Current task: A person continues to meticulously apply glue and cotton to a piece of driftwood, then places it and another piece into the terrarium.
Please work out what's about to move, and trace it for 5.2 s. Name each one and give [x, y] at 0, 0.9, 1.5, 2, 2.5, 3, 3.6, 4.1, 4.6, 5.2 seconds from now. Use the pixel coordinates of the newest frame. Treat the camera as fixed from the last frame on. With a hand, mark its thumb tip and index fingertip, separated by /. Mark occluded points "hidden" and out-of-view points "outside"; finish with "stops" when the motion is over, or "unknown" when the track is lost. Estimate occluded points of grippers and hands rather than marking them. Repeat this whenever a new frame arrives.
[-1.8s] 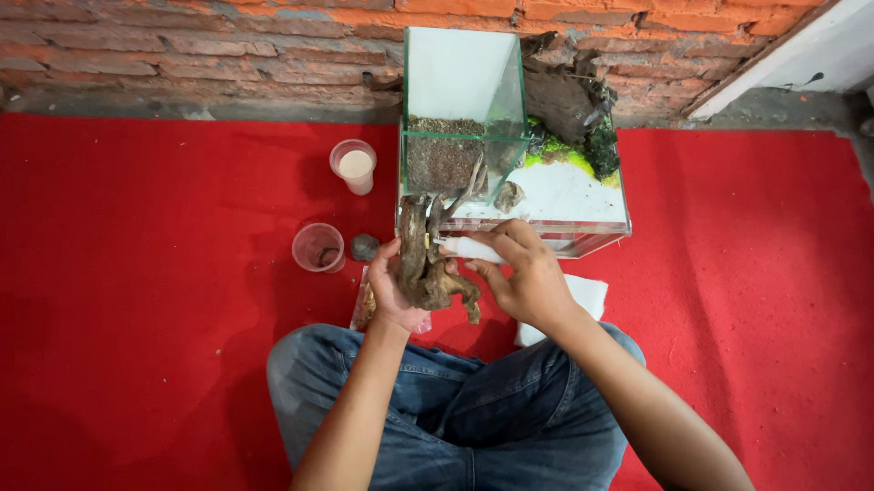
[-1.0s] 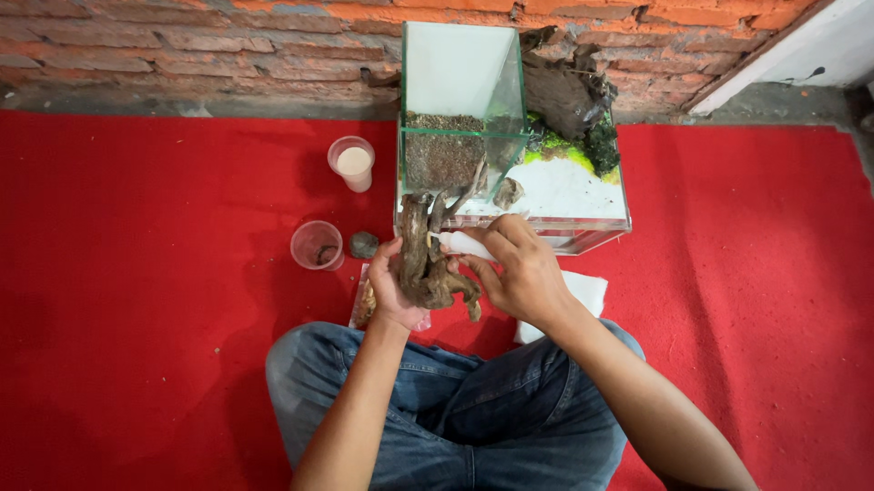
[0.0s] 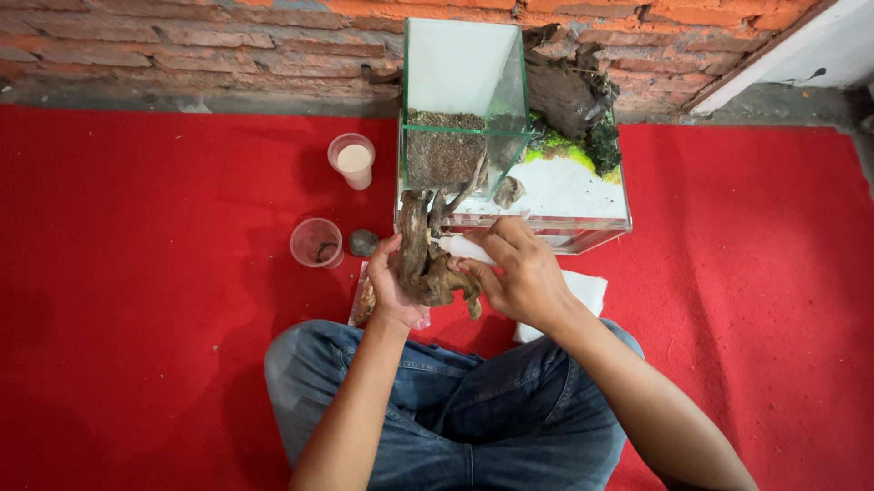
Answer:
small white glue bottle: [467, 248] [475, 242] [477, 246] [484, 238] [477, 239] stops
right hand: [466, 262]/[466, 238] [465, 255]/[466, 229] [465, 258]/[469, 232] [484, 247]/[481, 230] [471, 253]/[475, 228] stops

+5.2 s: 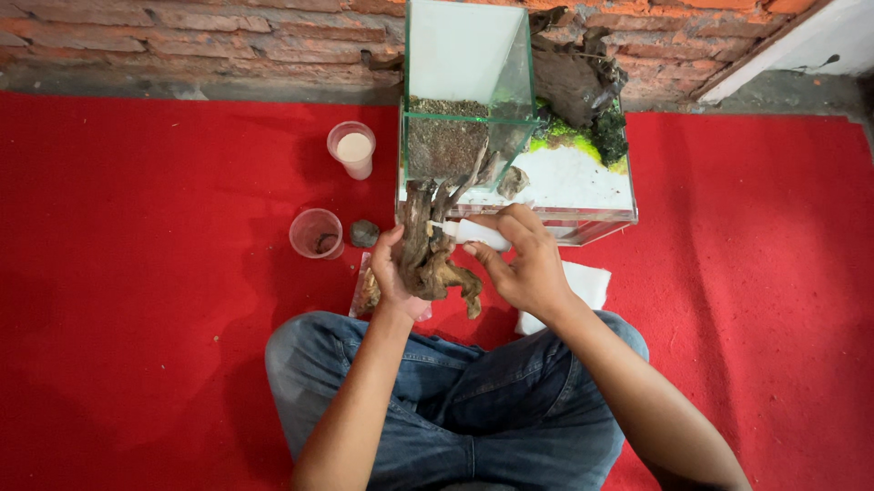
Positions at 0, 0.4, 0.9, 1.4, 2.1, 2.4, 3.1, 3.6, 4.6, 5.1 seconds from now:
small white glue bottle: [478, 235] [478, 238] [478, 238] [471, 237] [471, 235] [477, 232] [480, 238] [582, 174] [580, 181] [595, 183]
left hand: [399, 221]/[422, 221] [398, 220]/[423, 225] [398, 214]/[422, 223] [399, 215]/[422, 220] [405, 215]/[426, 221] [404, 223]/[424, 223] [402, 216]/[428, 213] [418, 232]/[440, 224] [389, 226]/[433, 211] [413, 231]/[442, 222]
right hand: [469, 245]/[473, 221] [467, 250]/[473, 227] [469, 249]/[474, 226] [473, 245]/[470, 230] [478, 238]/[472, 230] [476, 242]/[475, 222] [480, 251]/[481, 223] [579, 185]/[595, 166] [564, 192]/[596, 166] [493, 231]/[520, 175]

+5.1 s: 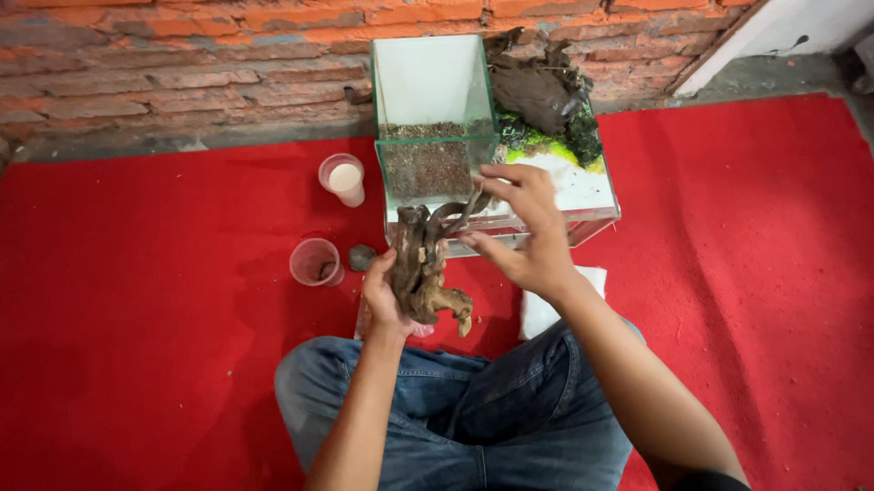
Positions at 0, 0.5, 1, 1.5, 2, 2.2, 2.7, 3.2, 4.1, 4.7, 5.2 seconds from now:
branched brown driftwood: [421, 262] [417, 262] [415, 263] [419, 265] [413, 265] [403, 260] [456, 243] [407, 249] [346, 274] [347, 277] [331, 297]
small beige rock-like chunk: [491, 192] [491, 192] [491, 192] [491, 192] [491, 192] [491, 192] [491, 192] [491, 192] [505, 174] [514, 122] [417, 148]
left hand: [395, 248]/[423, 237] [393, 251]/[414, 233] [392, 251]/[414, 237] [396, 252]/[423, 244] [390, 255]/[414, 236] [377, 264]/[365, 217] [479, 272]/[371, 223] [374, 256]/[352, 205] [310, 281]/[349, 231] [306, 282]/[346, 234] [290, 299]/[313, 252]
right hand: [459, 237]/[476, 184] [451, 229]/[451, 218] [446, 230]/[449, 221] [423, 229]/[436, 220] [439, 230]/[456, 217] [451, 266]/[472, 221] [443, 297]/[440, 285] [438, 321]/[442, 256] [508, 175]/[506, 163] [524, 132]/[517, 87] [424, 128]/[433, 126]

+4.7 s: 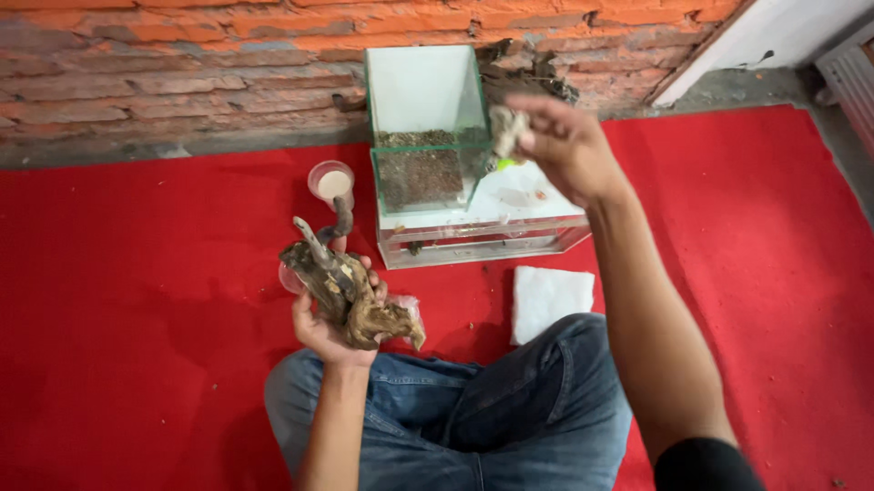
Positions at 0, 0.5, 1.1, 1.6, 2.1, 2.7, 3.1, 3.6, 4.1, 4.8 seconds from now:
branched brown driftwood: [341, 285] [325, 306] [324, 293] [330, 277] [328, 275] [347, 236] [381, 266] [397, 157] [398, 9] [390, 97]
small beige rock-like chunk: [508, 131] [409, 156] [406, 161] [404, 165] [397, 163] [385, 160] [373, 157] stops
left hand: [300, 291]/[340, 242] [283, 309]/[306, 261] [276, 290]/[311, 239] [281, 277]/[309, 228] [282, 275]/[313, 224] [301, 234]/[323, 175] [344, 240]/[382, 219] [330, 192]/[391, 154] [335, 317]/[341, 287] [324, 320]/[330, 292]
right hand: [518, 140]/[510, 96] [415, 136]/[424, 134] [420, 139]/[428, 139] [409, 146]/[429, 150] [426, 145]/[425, 144] [401, 235]/[369, 178] [379, 273]/[348, 185] [404, 164]/[377, 78] [404, 5]/outside [402, 106]/[383, 54]

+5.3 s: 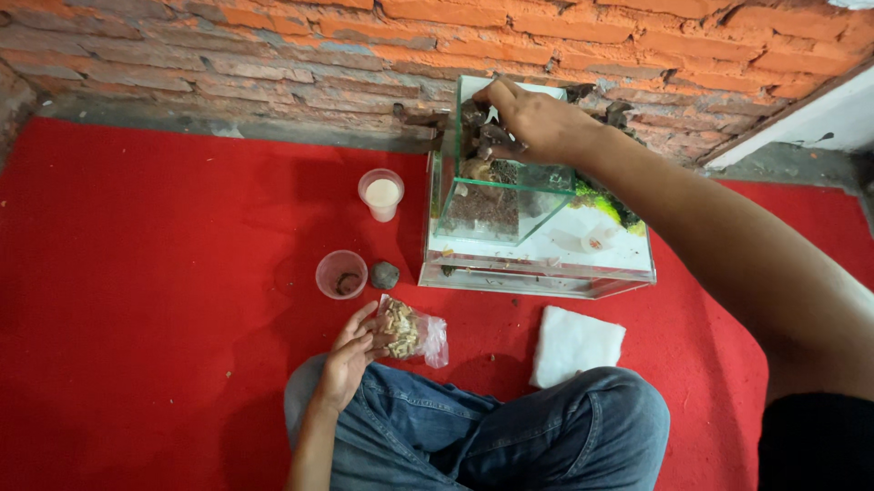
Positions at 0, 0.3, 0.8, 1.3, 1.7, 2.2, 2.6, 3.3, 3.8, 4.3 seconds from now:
branched brown driftwood: [481, 140] [485, 146] [492, 144] [486, 142] [490, 145] [500, 141] [491, 145] [490, 131] [493, 148] [498, 147]
left hand: [369, 336]/[375, 304] [370, 336]/[376, 306] [369, 336]/[375, 305] [369, 339]/[374, 306] [372, 339]/[375, 306] [372, 339]/[377, 306] [372, 338]/[375, 307] [464, 137]/[460, 91] [486, 148]/[486, 121] [490, 129]/[493, 101]
right hand: [492, 156]/[480, 101] [516, 145]/[492, 109] [500, 160]/[482, 107] [497, 140]/[499, 97] [511, 135]/[506, 104] [511, 145]/[509, 100] [512, 125]/[475, 109] [507, 126]/[483, 104] [506, 148]/[504, 116] [519, 134]/[525, 134]

